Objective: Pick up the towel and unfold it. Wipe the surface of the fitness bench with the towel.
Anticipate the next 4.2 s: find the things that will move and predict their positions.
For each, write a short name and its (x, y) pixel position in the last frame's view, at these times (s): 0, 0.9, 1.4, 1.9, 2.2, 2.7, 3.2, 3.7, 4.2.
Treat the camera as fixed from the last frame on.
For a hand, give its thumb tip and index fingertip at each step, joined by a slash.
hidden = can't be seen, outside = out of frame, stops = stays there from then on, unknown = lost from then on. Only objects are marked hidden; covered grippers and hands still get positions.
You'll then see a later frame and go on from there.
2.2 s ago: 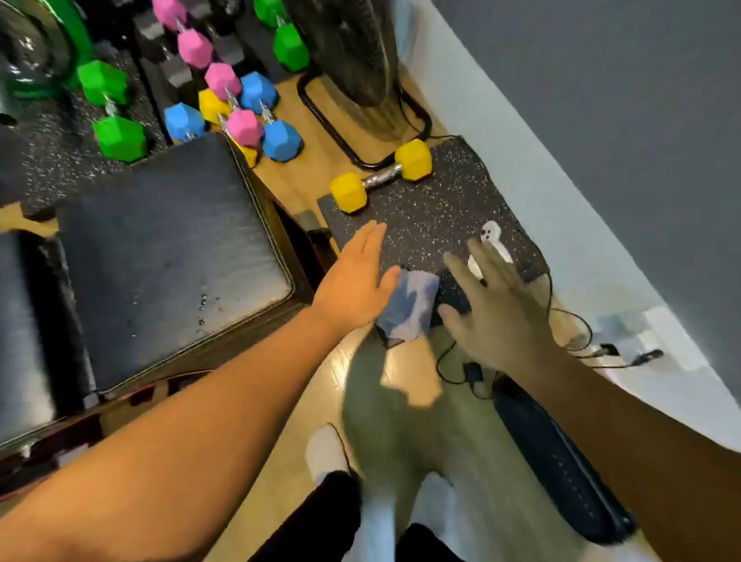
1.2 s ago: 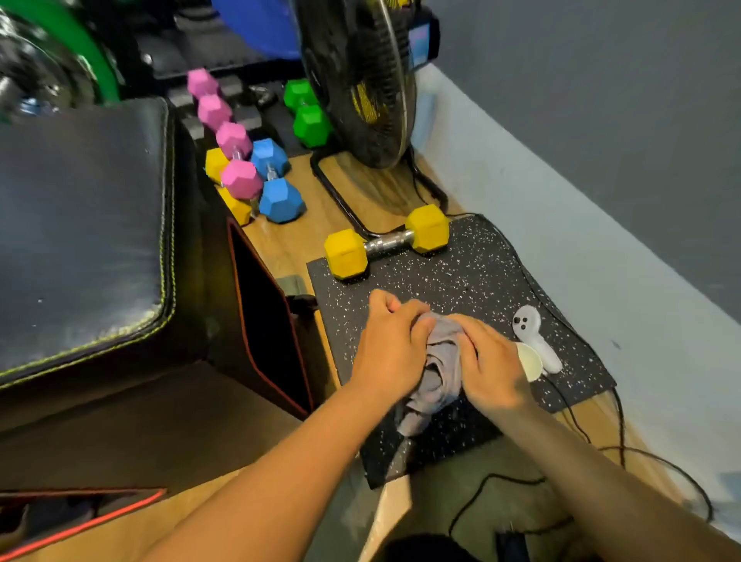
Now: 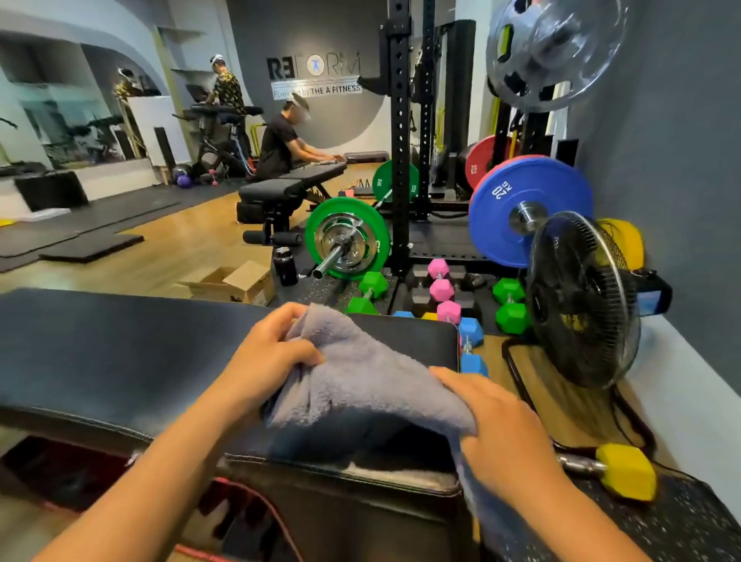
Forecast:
gray towel: (376, 388) (368, 448) (376, 439) (402, 435) (403, 435) (413, 441) (423, 411) (422, 401) (411, 435)
left hand: (322, 363)/(328, 332) (387, 471)/(360, 449) (419, 542)/(397, 469) (438, 498)/(446, 469) (434, 496)/(443, 458) (445, 496)/(459, 490) (463, 510)/(454, 439) (469, 510)/(441, 399) (417, 438)/(401, 430)
right hand: (455, 420)/(421, 361) (413, 440)/(417, 390) (402, 383)/(391, 389) (425, 403)/(395, 389) (418, 403)/(383, 386) (413, 393)/(392, 368) (426, 356)/(414, 347) (421, 340)/(408, 333) (391, 355)/(375, 336)

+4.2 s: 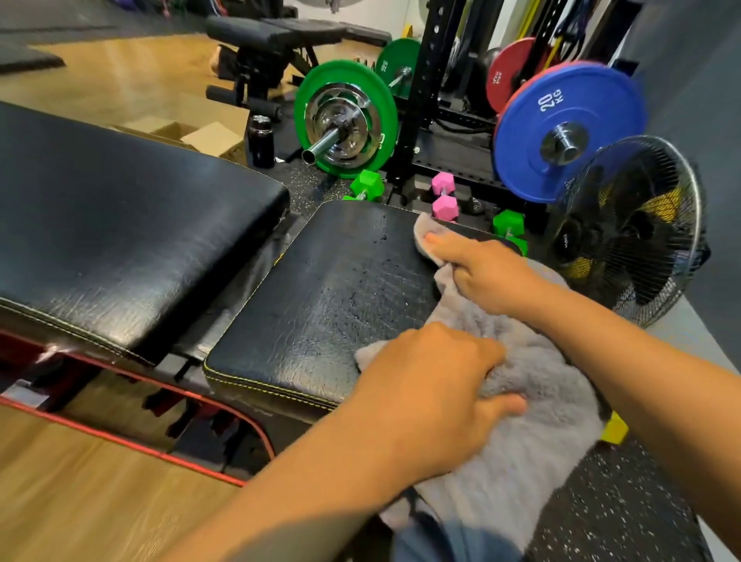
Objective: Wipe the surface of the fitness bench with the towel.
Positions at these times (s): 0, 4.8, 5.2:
gray towel: (504, 382) hidden (338, 333)

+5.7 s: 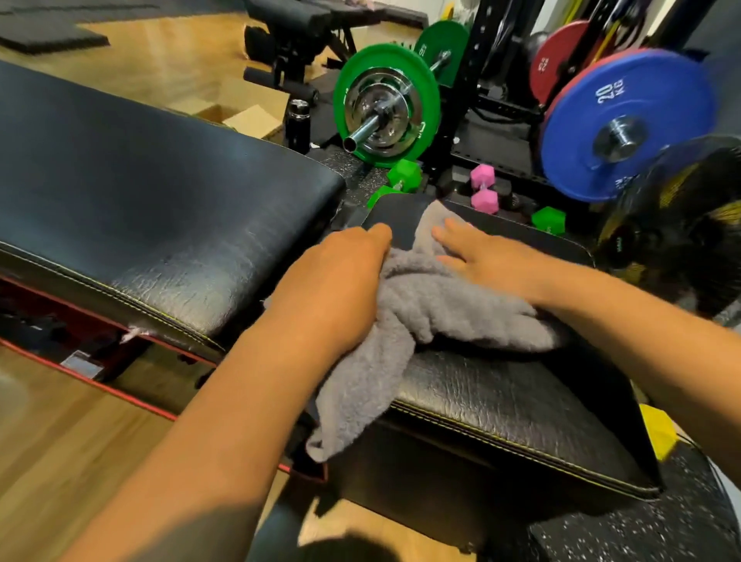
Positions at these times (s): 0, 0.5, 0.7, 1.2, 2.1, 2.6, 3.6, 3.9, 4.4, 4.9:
gray towel: (405, 307) (437, 305) (451, 317) (472, 351) (452, 374) (466, 373) (481, 358) (494, 285) (478, 327) (544, 272)
left hand: (363, 274)/(380, 254) (428, 296)/(392, 301) (436, 273)/(405, 261) (461, 303)/(447, 255) (453, 245)/(443, 245) (474, 242)/(462, 212) (501, 107)/(467, 114) outside (470, 92)/(388, 106) outside
right hand: (442, 256)/(442, 235) (485, 283)/(510, 243) (498, 312)/(507, 257) (494, 344)/(518, 276) (489, 235)/(500, 197) (523, 233)/(526, 208) (679, 155)/(659, 173) outside outside/(740, 144) outside

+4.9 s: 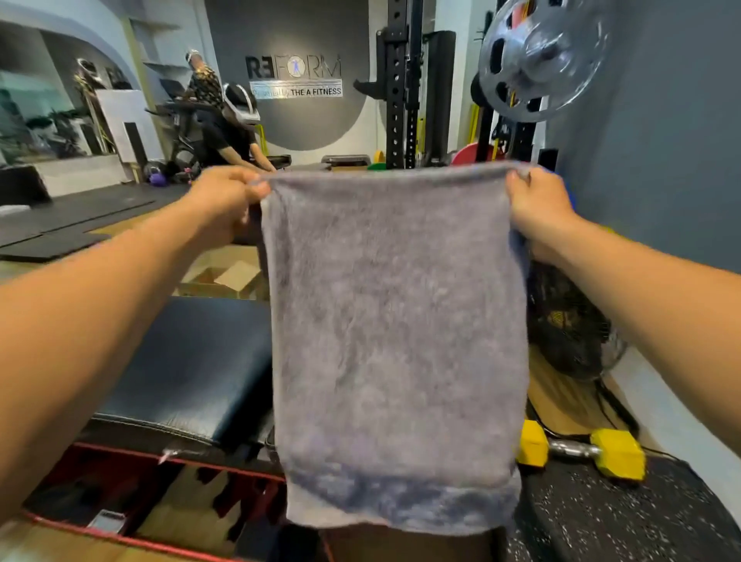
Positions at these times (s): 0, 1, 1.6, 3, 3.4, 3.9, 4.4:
gray towel: (397, 348) (401, 377) (415, 363) (347, 378) (345, 334) (435, 324) (452, 349)
left hand: (269, 191)/(267, 191) (312, 322)/(321, 335) (381, 378)/(389, 354) (343, 387)/(326, 366) (346, 323)/(331, 310) (434, 306)/(426, 307) (462, 343)/(455, 319)
right hand: (514, 174)/(513, 192) (489, 344)/(477, 345) (481, 330)/(492, 330) (341, 367)/(343, 351) (339, 316)/(341, 304) (438, 302)/(452, 310) (460, 336)/(479, 321)

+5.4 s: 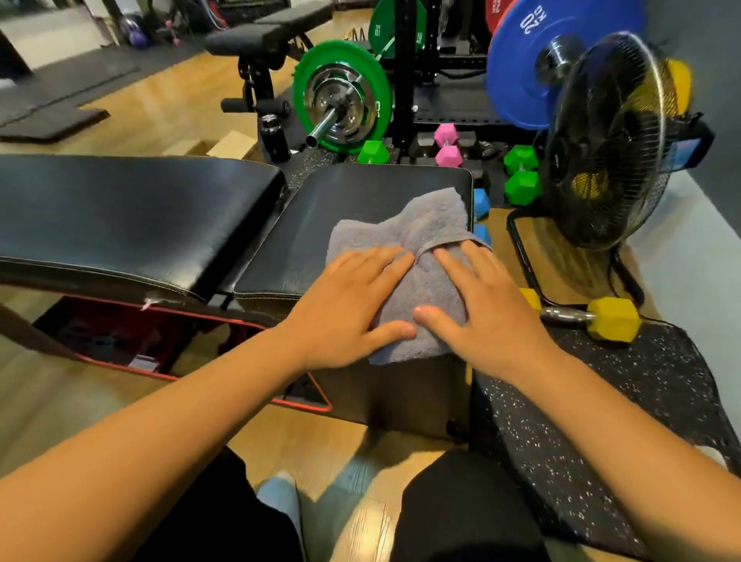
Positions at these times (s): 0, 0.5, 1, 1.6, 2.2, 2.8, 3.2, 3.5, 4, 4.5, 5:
gray towel: (411, 278) (286, 275) (355, 273) (395, 217) (368, 240) (355, 246) (348, 211) (351, 193) (283, 250) (293, 215) (277, 221)
left hand: (415, 325)/(405, 257) (275, 324)/(258, 264) (359, 324)/(354, 239) (394, 202)/(385, 183) (363, 226)/(347, 202) (342, 238)/(340, 218) (346, 202)/(331, 176) (345, 183)/(335, 163) (276, 249)/(279, 219) (272, 210)/(276, 208) (256, 203)/(260, 191)
right hand: (415, 310)/(436, 251) (268, 313)/(273, 246) (350, 318)/(365, 239) (405, 202)/(412, 174) (383, 227)/(369, 199) (370, 239)/(366, 209) (354, 198)/(360, 171) (358, 183)/(358, 160) (291, 241)/(292, 227) (288, 199)/(290, 194) (268, 208)/(275, 210)

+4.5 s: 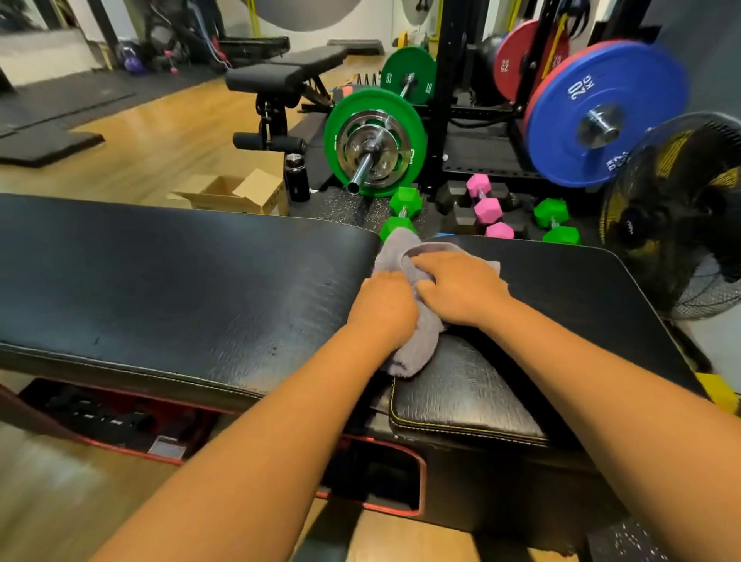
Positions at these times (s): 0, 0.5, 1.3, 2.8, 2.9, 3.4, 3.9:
gray towel: (423, 299) (405, 306) (349, 276) (290, 281) (288, 268) (280, 255) (250, 310)
left hand: (402, 294)/(398, 288) (387, 286)/(380, 267) (327, 308)/(359, 224) (280, 270)/(268, 240) (278, 256)/(270, 229) (271, 249)/(266, 226) (229, 306)/(245, 288)
right hand: (422, 282)/(411, 271) (392, 289)/(398, 291) (370, 250)/(345, 256) (289, 269)/(279, 237) (287, 252)/(280, 224) (286, 237)/(295, 202) (250, 294)/(279, 267)

